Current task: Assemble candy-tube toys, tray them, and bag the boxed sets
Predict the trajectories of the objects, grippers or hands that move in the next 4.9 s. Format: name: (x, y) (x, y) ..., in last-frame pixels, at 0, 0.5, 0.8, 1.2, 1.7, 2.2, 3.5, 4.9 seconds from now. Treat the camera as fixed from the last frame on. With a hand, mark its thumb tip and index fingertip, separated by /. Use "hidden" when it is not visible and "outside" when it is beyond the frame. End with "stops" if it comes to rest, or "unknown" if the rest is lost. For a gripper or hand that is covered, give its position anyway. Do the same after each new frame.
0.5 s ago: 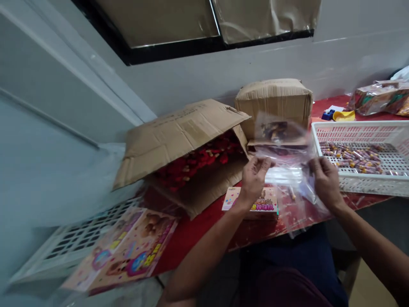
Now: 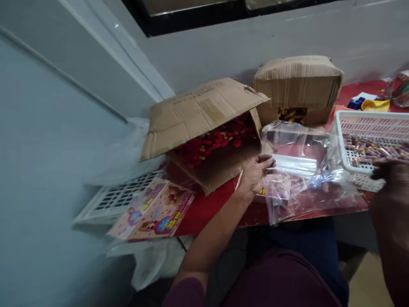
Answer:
clear plastic bag: (304, 173) (288, 188) (286, 197) (309, 172) (316, 167) (303, 163) (270, 163) (266, 185)
left hand: (276, 158)/(268, 157) (276, 160)/(262, 159) (286, 155)/(273, 160) (286, 157)/(271, 129) (310, 152)/(310, 153) (287, 160)/(293, 153) (248, 176)/(251, 171) (242, 185)/(241, 182)
right hand: (388, 165)/(362, 162) (299, 171)/(301, 179) (283, 188)/(288, 197) (324, 159)/(326, 170) (339, 176)/(348, 145) (322, 154)/(320, 155) (283, 171)/(288, 174) (295, 189)/(294, 196)

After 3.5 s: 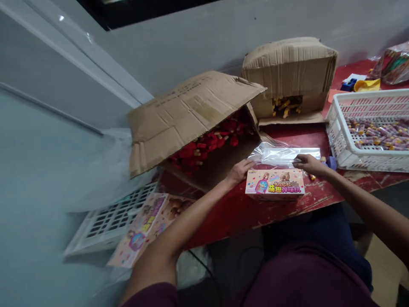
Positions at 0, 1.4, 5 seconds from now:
clear plastic bag: (276, 156) (276, 179) (271, 182)
left hand: (255, 172)/(257, 167) (251, 183)/(248, 180) unknown
right hand: (291, 163)/(297, 165) (308, 178)/(307, 186) (300, 188)/(298, 184)

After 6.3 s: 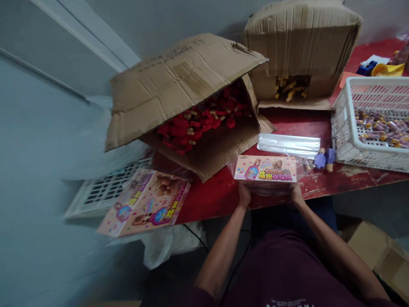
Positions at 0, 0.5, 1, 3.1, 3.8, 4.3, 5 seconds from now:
clear plastic bag: (273, 183) (278, 192) (271, 175) (262, 186) (263, 175) (264, 173) (270, 175)

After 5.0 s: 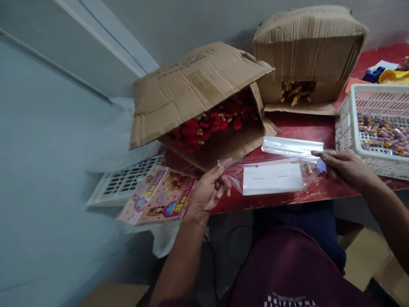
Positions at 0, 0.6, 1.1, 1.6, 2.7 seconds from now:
clear plastic bag: (272, 177) (272, 178) (274, 186) (274, 177) (272, 201)
pink printed toy box: (272, 178) (272, 177) (274, 183) (274, 175) (275, 200)
left hand: (226, 167)/(233, 162) (212, 174)/(232, 181) (244, 207)/(241, 195) (240, 196)/(233, 185) (235, 204)/(248, 194)
right hand: (320, 155)/(311, 157) (321, 177)/(314, 172) (316, 189)/(312, 178) (319, 181)/(323, 170) unknown

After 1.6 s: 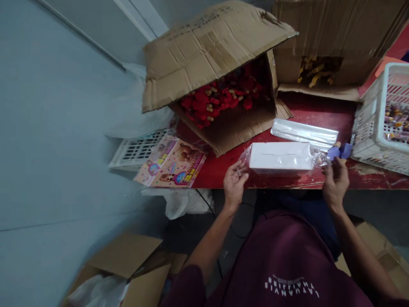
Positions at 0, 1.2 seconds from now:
clear plastic bag: (281, 159) (277, 182)
pink printed toy box: (281, 158) (259, 182)
left hand: (246, 173)/(239, 163) (240, 180)/(254, 173)

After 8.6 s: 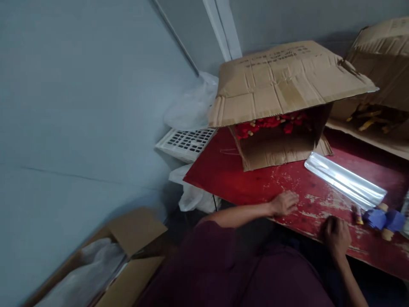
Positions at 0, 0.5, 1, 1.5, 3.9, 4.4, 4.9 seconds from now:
red plastic toy body: hidden hidden (300, 167) (383, 213) (298, 198) stops
candy tube with yellow cap: hidden hidden hidden outside (313, 202) (310, 201) (310, 201)
right hand: (331, 220)/(331, 219) (354, 224)/(350, 219) outside outside outside outside outside

